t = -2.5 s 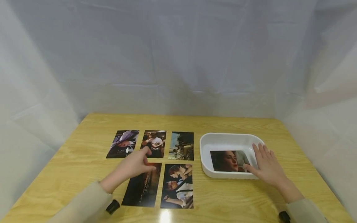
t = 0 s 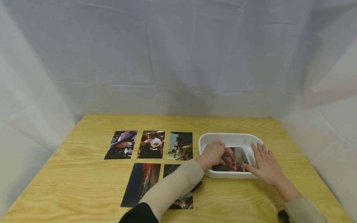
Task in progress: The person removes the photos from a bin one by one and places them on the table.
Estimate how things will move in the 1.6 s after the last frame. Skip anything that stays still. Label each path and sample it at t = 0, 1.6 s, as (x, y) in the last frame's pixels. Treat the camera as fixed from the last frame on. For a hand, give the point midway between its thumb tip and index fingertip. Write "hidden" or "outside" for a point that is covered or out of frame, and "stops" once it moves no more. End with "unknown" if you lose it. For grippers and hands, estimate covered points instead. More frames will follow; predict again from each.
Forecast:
photo of a woman's face in close-up: (230, 159) (178, 137)
left hand: (218, 156) (160, 135)

